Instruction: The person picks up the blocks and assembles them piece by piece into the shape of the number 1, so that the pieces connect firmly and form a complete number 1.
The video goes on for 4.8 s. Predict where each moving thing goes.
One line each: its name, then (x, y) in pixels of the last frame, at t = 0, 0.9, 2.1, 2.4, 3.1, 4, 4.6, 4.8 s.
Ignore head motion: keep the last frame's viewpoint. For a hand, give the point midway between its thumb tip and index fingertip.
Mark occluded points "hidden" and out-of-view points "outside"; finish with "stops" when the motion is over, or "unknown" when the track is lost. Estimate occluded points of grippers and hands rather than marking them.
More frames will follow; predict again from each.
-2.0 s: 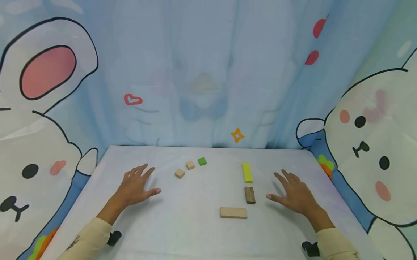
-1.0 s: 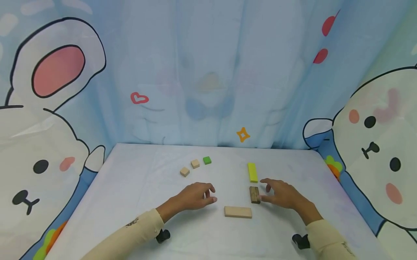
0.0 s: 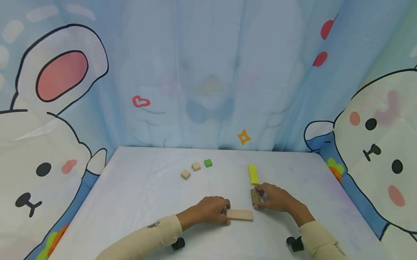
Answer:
long light wooden block: (240, 214) (238, 215) (225, 213) (222, 212) stops
dark brown wooden block: (256, 197) (256, 197) (256, 197) (255, 197) (255, 197) (254, 196) (245, 194) (241, 193)
left hand: (241, 212) (238, 210) (225, 210) stops
right hand: (265, 196) (266, 197) (265, 196) (265, 196) (266, 196) (263, 195) (255, 192) (252, 192)

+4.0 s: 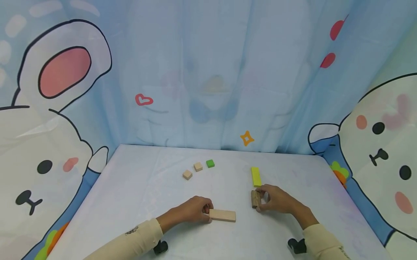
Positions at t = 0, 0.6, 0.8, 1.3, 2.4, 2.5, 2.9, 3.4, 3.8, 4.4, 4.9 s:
dark brown wooden block: (256, 199) (247, 196) (243, 195) (237, 196) (229, 197) (228, 198) (226, 198) (225, 200) (223, 201) stops
right hand: (265, 198) (258, 194) (254, 194) (248, 195) (240, 196) (238, 196) (237, 197) (235, 199) (233, 200) stops

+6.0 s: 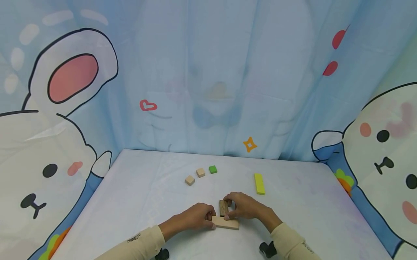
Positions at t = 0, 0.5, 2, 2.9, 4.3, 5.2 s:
right hand: (235, 207) (234, 207) (248, 199) (262, 188) (269, 184) (268, 183)

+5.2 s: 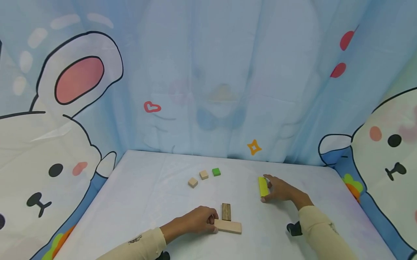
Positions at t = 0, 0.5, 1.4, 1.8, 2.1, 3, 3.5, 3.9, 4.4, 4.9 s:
long yellow block: (263, 187) (264, 187) (263, 187) (263, 187) (263, 187) (259, 187) (256, 187) (253, 187) (248, 187) (243, 188)
right hand: (272, 186) (272, 186) (272, 187) (273, 187) (272, 187) (269, 186) (266, 186) (263, 187) (258, 187) (254, 187)

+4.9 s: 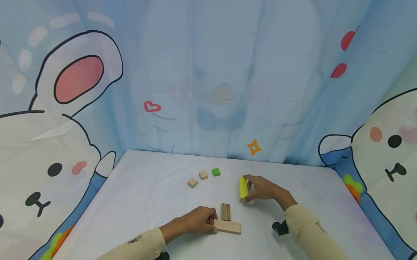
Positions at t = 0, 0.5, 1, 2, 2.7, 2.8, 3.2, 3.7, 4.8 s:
long yellow block: (243, 188) (239, 188) (237, 188) (231, 188) (228, 190) (228, 190) (227, 191) stops
right hand: (254, 187) (250, 187) (247, 188) (241, 188) (238, 189) stops

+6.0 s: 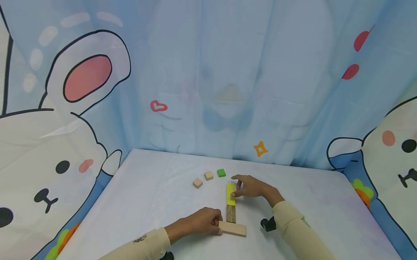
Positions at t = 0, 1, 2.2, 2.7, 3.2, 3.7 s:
right hand: (242, 185) (239, 176) (234, 172) stops

